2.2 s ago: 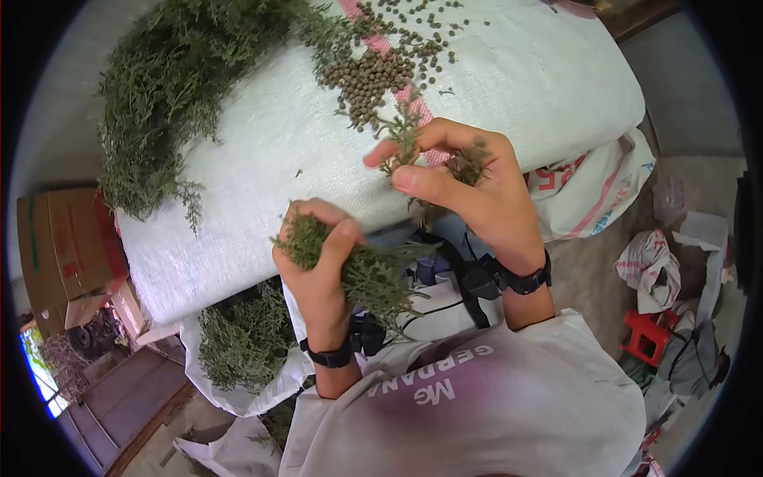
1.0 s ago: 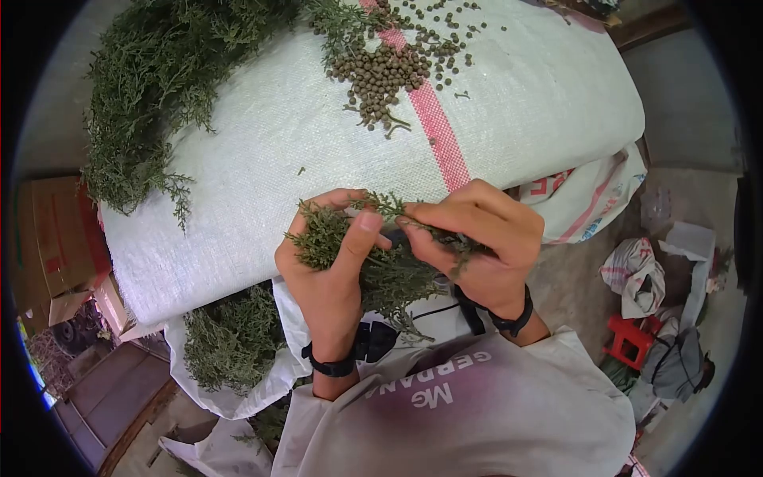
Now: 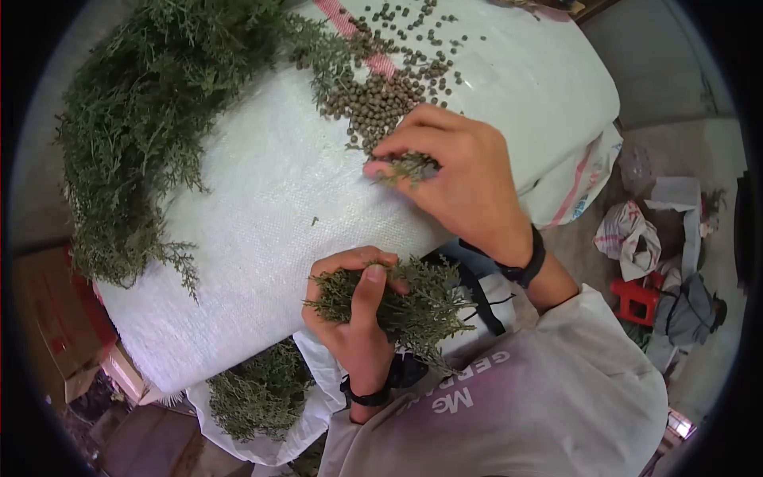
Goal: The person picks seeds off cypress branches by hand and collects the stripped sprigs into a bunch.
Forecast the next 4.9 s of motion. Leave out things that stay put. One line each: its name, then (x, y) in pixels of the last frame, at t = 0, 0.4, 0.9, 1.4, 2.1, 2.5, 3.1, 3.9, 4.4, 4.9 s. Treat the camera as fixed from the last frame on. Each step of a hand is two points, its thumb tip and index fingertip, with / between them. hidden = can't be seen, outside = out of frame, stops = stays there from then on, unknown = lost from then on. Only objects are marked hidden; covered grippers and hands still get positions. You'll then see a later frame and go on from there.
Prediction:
bunch of green cypress sprigs: (396, 305) (393, 302) (410, 293) (399, 287) (401, 284) (401, 284) (401, 284) (402, 280) (404, 281) (403, 286)
small bunch of cypress sprigs with seeds: (411, 167) (430, 175) (470, 228) (473, 220) (473, 222) (474, 225) (472, 227) (478, 230) (472, 228) (464, 222)
left hand: (376, 267)/(368, 260) (370, 265)/(364, 259) (386, 253)/(381, 247) (402, 251)/(393, 248) (406, 254)/(395, 250) (406, 254)/(395, 251) (406, 253)/(394, 250) (409, 255)/(399, 253) (407, 251)/(397, 250) (407, 249)/(400, 246)
right hand: (388, 168)/(388, 148) (392, 168)/(390, 153) (417, 250)/(412, 229) (420, 244)/(412, 225) (427, 246)/(415, 226) (427, 244)/(420, 228) (425, 245)/(422, 232) (430, 245)/(423, 234) (424, 240)/(419, 229) (424, 243)/(412, 215)

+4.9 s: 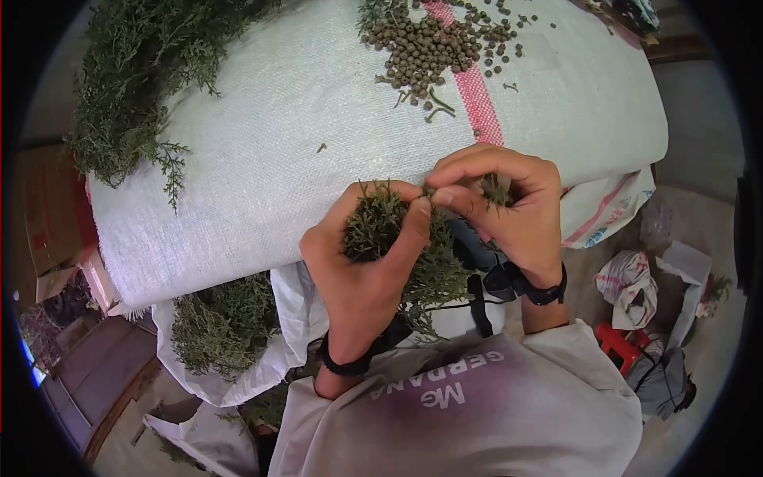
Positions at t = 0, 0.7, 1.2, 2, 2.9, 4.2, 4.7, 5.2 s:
bunch of green cypress sprigs: (403, 248) (367, 289) (372, 320) (388, 310) (355, 298) (369, 287) (424, 274) (419, 272)
small bunch of cypress sprigs with seeds: (496, 192) (600, 186) (468, 264) (547, 225) (510, 176) (518, 218) (536, 223) (525, 219)
left hand: (420, 206)/(413, 201) (340, 235)/(361, 202) (355, 293)/(363, 218) (395, 260)/(400, 210) (347, 240)/(343, 234) (373, 236)/(368, 222) (442, 230)/(434, 220) (437, 230)/(430, 219)
right hand: (443, 203)/(439, 165) (550, 178)/(535, 177) (421, 277)/(422, 257) (509, 214)/(508, 202) (450, 175)/(449, 161) (436, 221)/(436, 200) (466, 225)/(463, 202) (456, 224)/(454, 204)

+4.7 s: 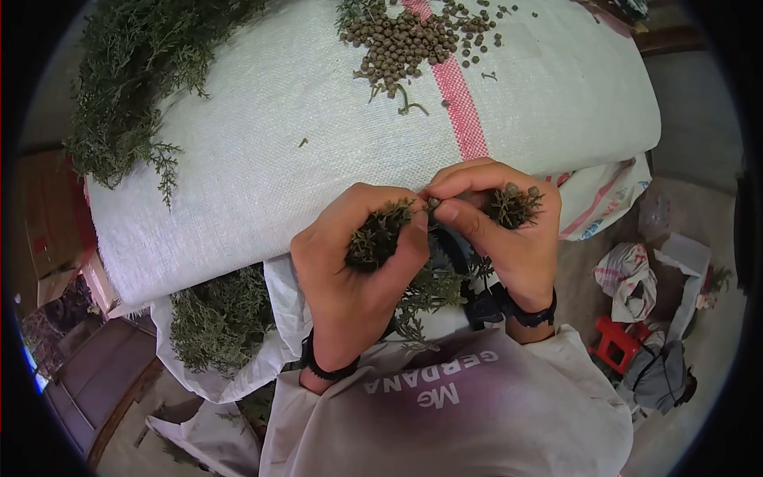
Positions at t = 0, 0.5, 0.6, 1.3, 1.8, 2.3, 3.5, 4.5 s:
bunch of green cypress sprigs: (399, 260) (396, 258) (396, 257) (388, 271) (383, 262) (403, 256) (411, 241) (390, 293)
small bunch of cypress sprigs with seeds: (513, 206) (503, 204) (502, 203) (499, 225) (491, 224) (492, 216) (490, 199) (567, 240)
left hand: (416, 216)/(408, 206) (413, 217)/(405, 206) (413, 215)/(405, 208) (400, 229)/(399, 221) (393, 213)/(391, 206) (406, 203)/(402, 198) (409, 191)/(401, 179) (365, 232)/(381, 211)
right hand: (441, 211)/(437, 187) (433, 211)/(430, 190) (433, 211)/(430, 190) (428, 227)/(428, 209) (422, 210)/(421, 193) (435, 198)/(430, 179) (439, 184)/(434, 165) (525, 225)/(514, 218)

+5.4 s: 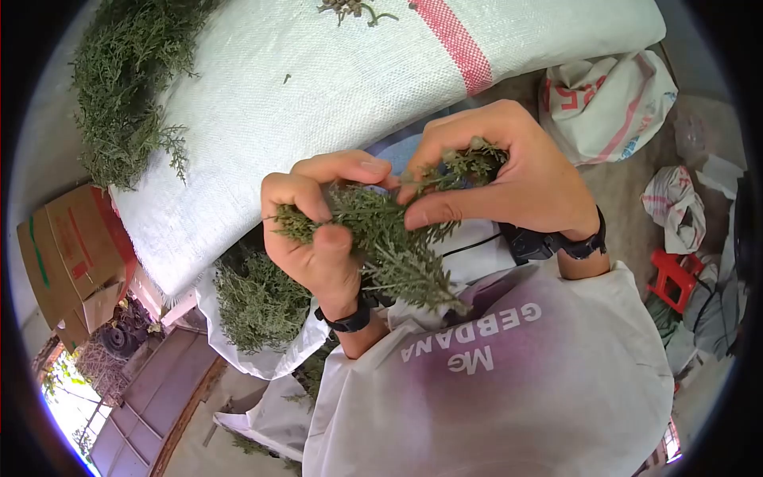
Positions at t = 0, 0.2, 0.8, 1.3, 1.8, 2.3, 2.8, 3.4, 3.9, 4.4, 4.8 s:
bunch of green cypress sprigs: (376, 238) (387, 222) (411, 200) (389, 228) (390, 182) (388, 180) (385, 172) (388, 186) (422, 185) (420, 190) (421, 191)
small bunch of cypress sprigs with seeds: (470, 165) (489, 137) (457, 129) (511, 31) (491, 100) outside outside (491, 62) (520, 78) (535, 105) (531, 107)
left hand: (332, 225)/(321, 208) (408, 201)/(343, 203) (435, 186)/(376, 131) (397, 179)/(376, 136) (357, 123)/(357, 110) (349, 125)/(357, 117) (356, 124)/(362, 116) (390, 136)/(375, 126) (431, 142)/(414, 126) (425, 152)/(423, 143) (423, 153)/(427, 145)
right hand: (426, 225)/(423, 195) (440, 187)/(440, 161) (446, 161)/(433, 133) (447, 59)/(445, 60) (423, 113)/(421, 95) outside outside (416, 112)/(406, 86) (455, 120)/(441, 95) (474, 130)/(445, 103) (456, 147)/(454, 118)

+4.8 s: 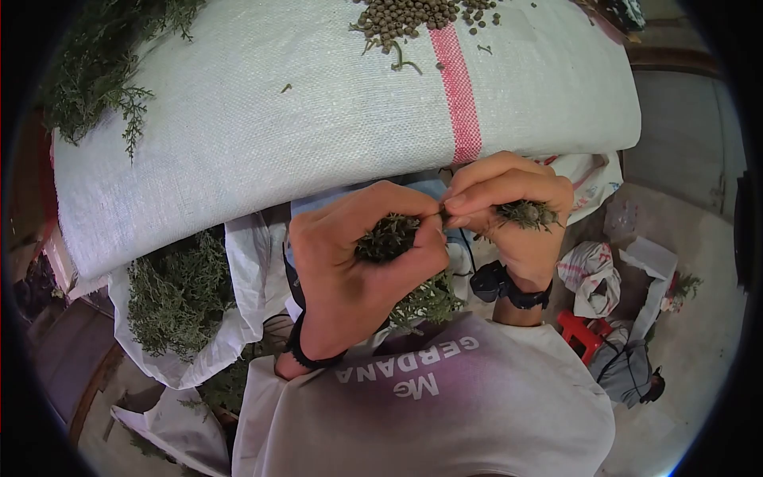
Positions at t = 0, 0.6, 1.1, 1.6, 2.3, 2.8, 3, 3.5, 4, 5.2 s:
bunch of green cypress sprigs: (403, 260) (402, 245) (387, 242) (377, 249) (385, 253) (387, 247) (386, 240) (374, 273) (372, 242) (383, 235)
small bunch of cypress sprigs with seeds: (525, 215) (520, 190) (530, 177) (447, 240) (478, 224) (482, 225) (499, 216) (539, 208) (487, 235) (512, 41)
left hand: (413, 224)/(421, 219) (429, 205)/(429, 194) (406, 169)/(420, 165) (395, 188)/(384, 199) (415, 254)/(408, 214) (415, 253)/(406, 202) (408, 248)/(401, 194) (400, 229)/(386, 199) (379, 176)/(368, 156) (370, 179)/(371, 170)
right hand: (444, 225)/(456, 203) (448, 206)/(451, 151) (482, 199)/(466, 154) (416, 262)/(421, 235) (442, 253)/(442, 241) (453, 248)/(456, 237) (465, 235)/(468, 225) (502, 226)/(501, 217) (447, 242)/(460, 229) (498, 52)/(497, 37)

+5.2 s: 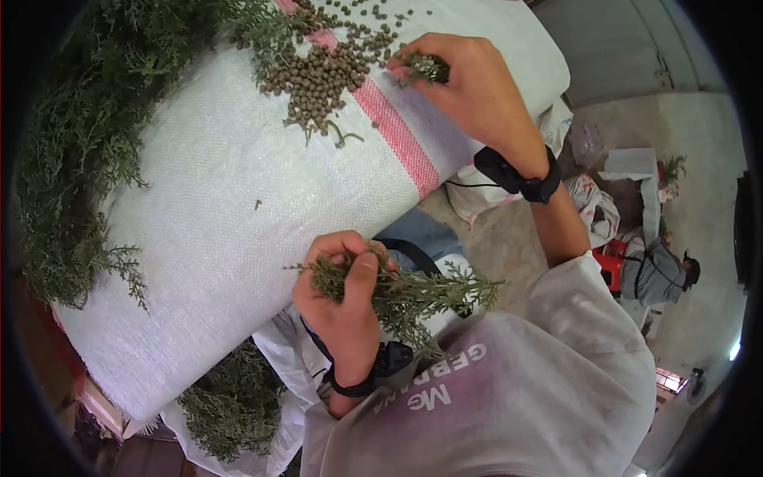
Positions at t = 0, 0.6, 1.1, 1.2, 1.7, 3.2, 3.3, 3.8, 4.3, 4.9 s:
bunch of green cypress sprigs: (391, 292) (440, 289) (447, 292) (447, 293) (441, 288) (393, 302) (386, 311) (388, 304) (390, 306) (408, 301)
small bunch of cypress sprigs with seeds: (424, 68) (502, 214) (510, 221) (509, 220) (502, 220) (482, 227) (506, 209) (443, 266) (477, 233) (484, 241)
left hand: (361, 253)/(358, 246) (421, 262)/(412, 249) (437, 266)/(432, 256) (436, 265)/(431, 256) (431, 257)/(422, 250) (371, 246)/(369, 236) (353, 249)/(358, 239) (359, 251)/(368, 248) (418, 284)/(390, 258) (401, 250)/(403, 238)
right hand: (417, 84)/(410, 71) (452, 265)/(445, 232) (461, 256)/(454, 236) (460, 255)/(453, 236) (451, 259)/(451, 237) (455, 264)/(443, 234) (471, 238)/(468, 211) (423, 289)/(422, 268) (455, 257)/(450, 240) (462, 268)/(459, 253)

